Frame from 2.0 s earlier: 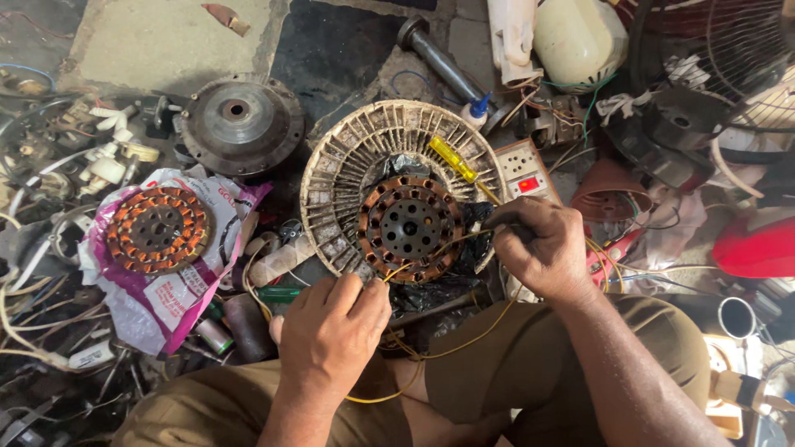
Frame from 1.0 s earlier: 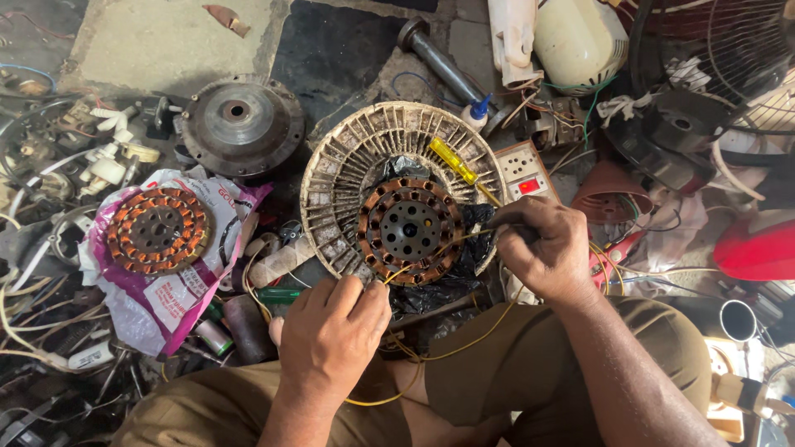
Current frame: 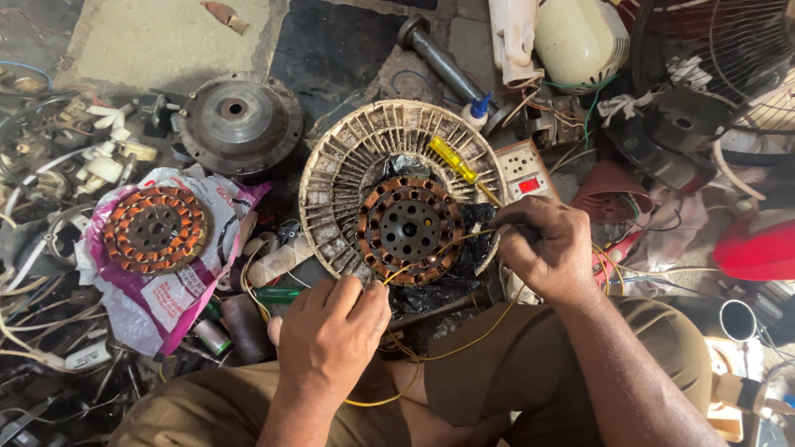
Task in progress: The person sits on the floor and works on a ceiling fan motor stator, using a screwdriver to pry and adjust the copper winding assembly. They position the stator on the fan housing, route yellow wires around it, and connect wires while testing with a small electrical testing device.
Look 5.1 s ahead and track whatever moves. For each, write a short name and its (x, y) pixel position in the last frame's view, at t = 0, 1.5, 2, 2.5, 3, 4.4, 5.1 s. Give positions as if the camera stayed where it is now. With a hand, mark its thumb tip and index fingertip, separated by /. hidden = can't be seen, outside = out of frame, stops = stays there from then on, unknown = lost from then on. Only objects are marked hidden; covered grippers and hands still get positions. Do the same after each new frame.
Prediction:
yellow-handled tester screwdriver: (462, 169) (462, 169) (462, 169) (462, 169) (462, 169) (466, 172) (514, 163)
yellow test lead wire: (390, 277) (401, 284) (406, 288) (408, 285) (407, 286) (353, 254) (364, 245)
yellow test lead wire: (478, 232) (483, 256) (483, 254) (483, 254) (483, 251) (363, 254) (373, 245)
left hand: (381, 298)/(375, 290) (388, 299)/(378, 304) (393, 307)/(384, 300) (398, 309)/(391, 299) (398, 309)/(390, 298) (362, 280)/(365, 277) (370, 266)/(368, 263)
right hand: (510, 232)/(498, 222) (510, 262)/(513, 257) (510, 260)/(513, 256) (510, 261)/(514, 254) (512, 259)/(517, 254) (482, 203)/(489, 175) (480, 160)/(481, 157)

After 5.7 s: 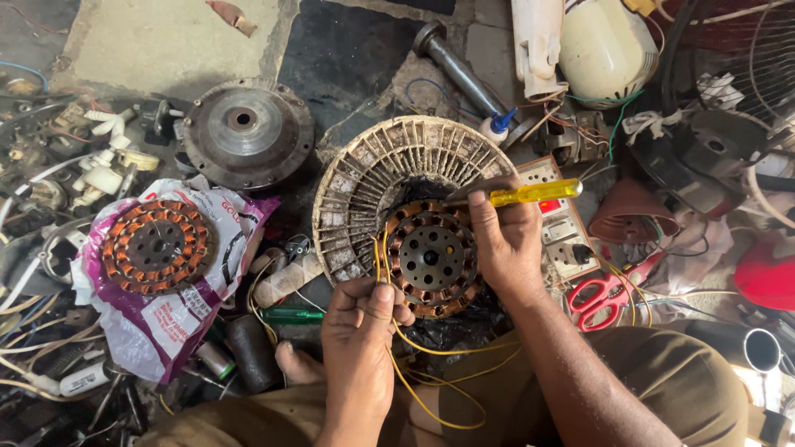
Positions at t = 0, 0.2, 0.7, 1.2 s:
yellow-handled tester screwdriver: (519, 195) (511, 198) (532, 179) (441, 174)
yellow test lead wire: (378, 269) (377, 271) (378, 271) (416, 256)
yellow test lead wire: (388, 269) (388, 271) (388, 271) (421, 256)
left hand: (384, 289)/(382, 284) (385, 289)/(383, 284) (384, 291)/(382, 283) (415, 279)/(411, 277)
right hand: (476, 193)/(474, 193) (469, 198)/(467, 198) (487, 189)/(489, 189) (432, 316)/(428, 299)

